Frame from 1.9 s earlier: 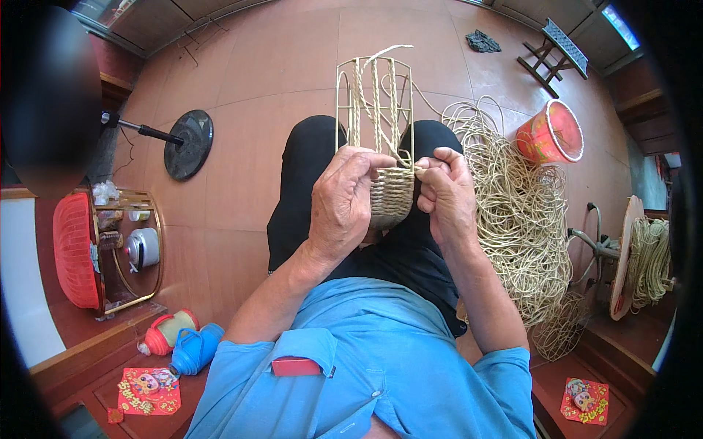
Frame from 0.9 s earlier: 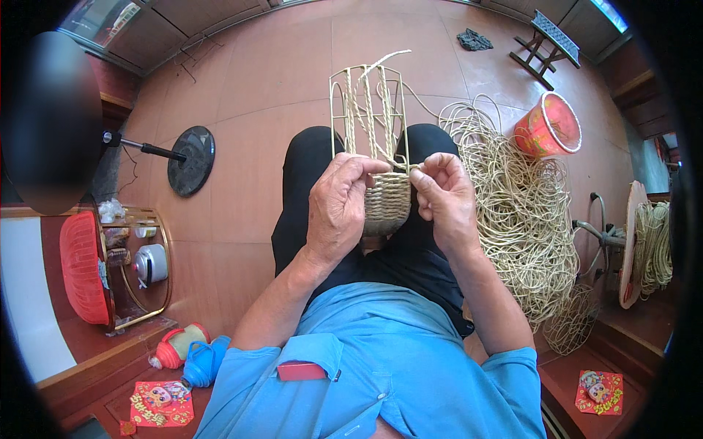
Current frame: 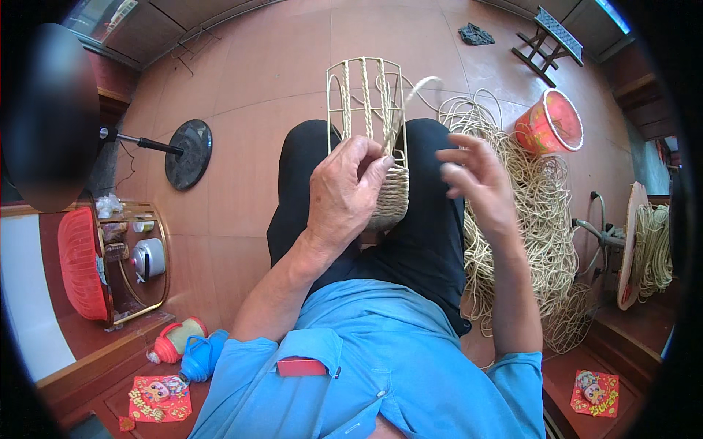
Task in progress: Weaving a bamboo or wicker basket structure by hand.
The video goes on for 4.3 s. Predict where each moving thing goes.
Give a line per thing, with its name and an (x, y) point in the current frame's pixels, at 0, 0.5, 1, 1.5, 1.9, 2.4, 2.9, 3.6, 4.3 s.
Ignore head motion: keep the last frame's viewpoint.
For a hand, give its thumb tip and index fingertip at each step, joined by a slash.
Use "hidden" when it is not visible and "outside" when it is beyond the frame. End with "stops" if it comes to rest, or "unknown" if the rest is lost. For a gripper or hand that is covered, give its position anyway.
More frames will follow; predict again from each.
tan wicker weaving strand: (398, 119) (391, 112) (423, 134) (419, 112) (428, 138) (411, 107) (464, 161) (417, 149) (399, 143)
left hand: (388, 159)/(379, 157) (382, 162)/(378, 158) (392, 166)/(389, 159) (398, 160)/(394, 159) (393, 159)/(390, 153) (394, 155)/(385, 157) (414, 171)/(405, 167) (384, 154)/(370, 157) (391, 122)/(382, 121)
right hand: (449, 165)/(453, 137) (399, 163)/(404, 127) (409, 167)/(394, 135) (411, 165)/(411, 122) (409, 165)/(413, 115) (417, 157)/(417, 118) (520, 147)/(503, 121) (423, 172)/(446, 136) (401, 170)/(400, 152)

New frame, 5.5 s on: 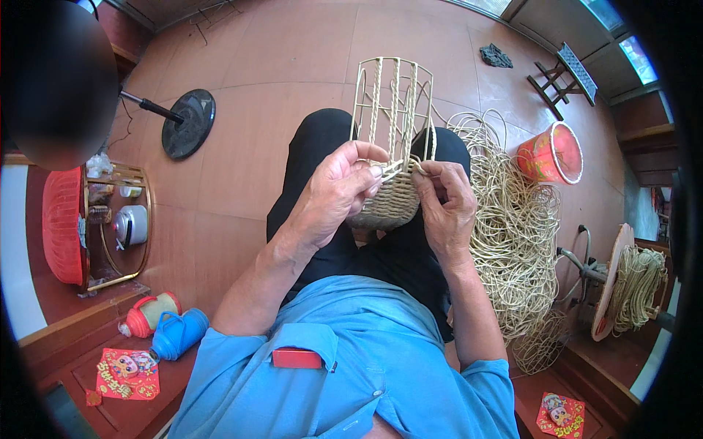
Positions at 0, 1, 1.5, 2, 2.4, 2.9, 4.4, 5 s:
tan wicker weaving strand: (393, 168) (343, 113) (377, 65) (376, 71) (357, 149) (338, 138) (362, 157) (364, 158)
left hand: (379, 168)/(383, 155) (301, 70)/(305, 59) (363, 84)/(342, 50) (376, 135)/(364, 87) (339, 144)/(348, 132) (322, 135)/(331, 125) (353, 158)/(363, 153) (356, 160)/(364, 143)
right hand: (417, 177)/(420, 167) (389, 190)/(389, 153) (382, 182)/(388, 150) (383, 184)/(389, 154) (387, 178)/(391, 158) (388, 182)/(390, 167) (379, 162)/(364, 124) (380, 167)/(377, 149)

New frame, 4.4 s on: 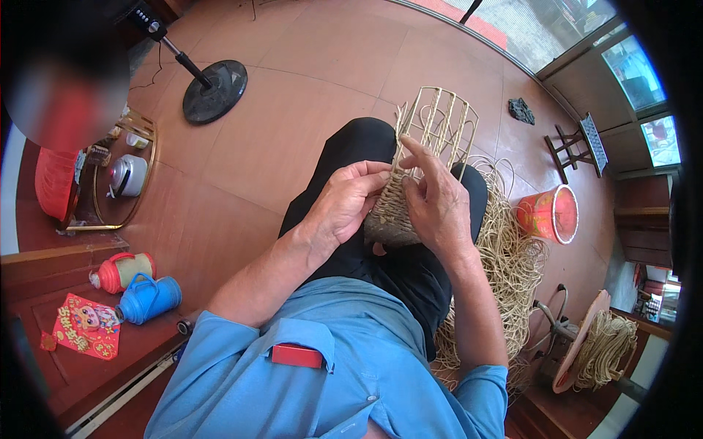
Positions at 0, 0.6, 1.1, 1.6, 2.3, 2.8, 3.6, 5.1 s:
tan wicker weaving strand: (395, 171) (396, 174) (393, 171) (426, 151) (405, 172) (400, 172) (412, 177) (437, 159)
left hand: (386, 170)/(394, 168) (389, 173)/(398, 159) (391, 173)/(399, 161) (396, 170)/(393, 167) (393, 164)/(392, 172) (387, 165)/(394, 167) (397, 171)/(404, 164) (427, 170)/(421, 166)
right hand: (412, 180)/(408, 142) (412, 186)/(413, 168) (412, 184)/(403, 168) (481, 141)/(470, 128) (420, 178)/(418, 163) (415, 179)/(415, 171) (419, 183)/(423, 176) (448, 167)/(453, 138)

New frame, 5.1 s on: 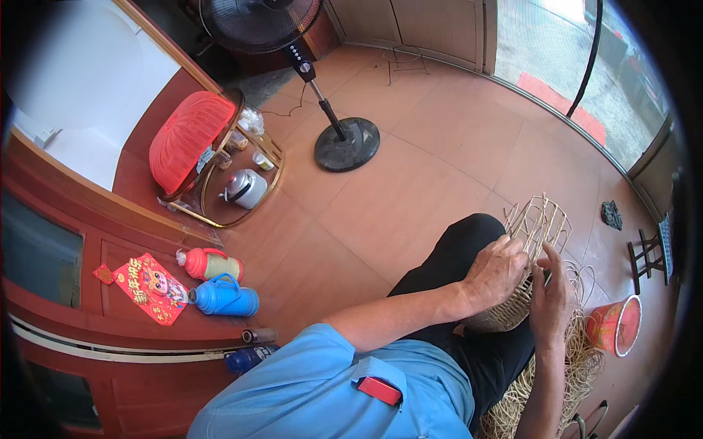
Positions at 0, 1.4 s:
tan wicker weaving strand: (532, 261) (540, 273)
left hand: (522, 270)/(518, 265) (506, 277)/(509, 273)
right hand: (539, 270)/(548, 245) (530, 296)/(542, 285)

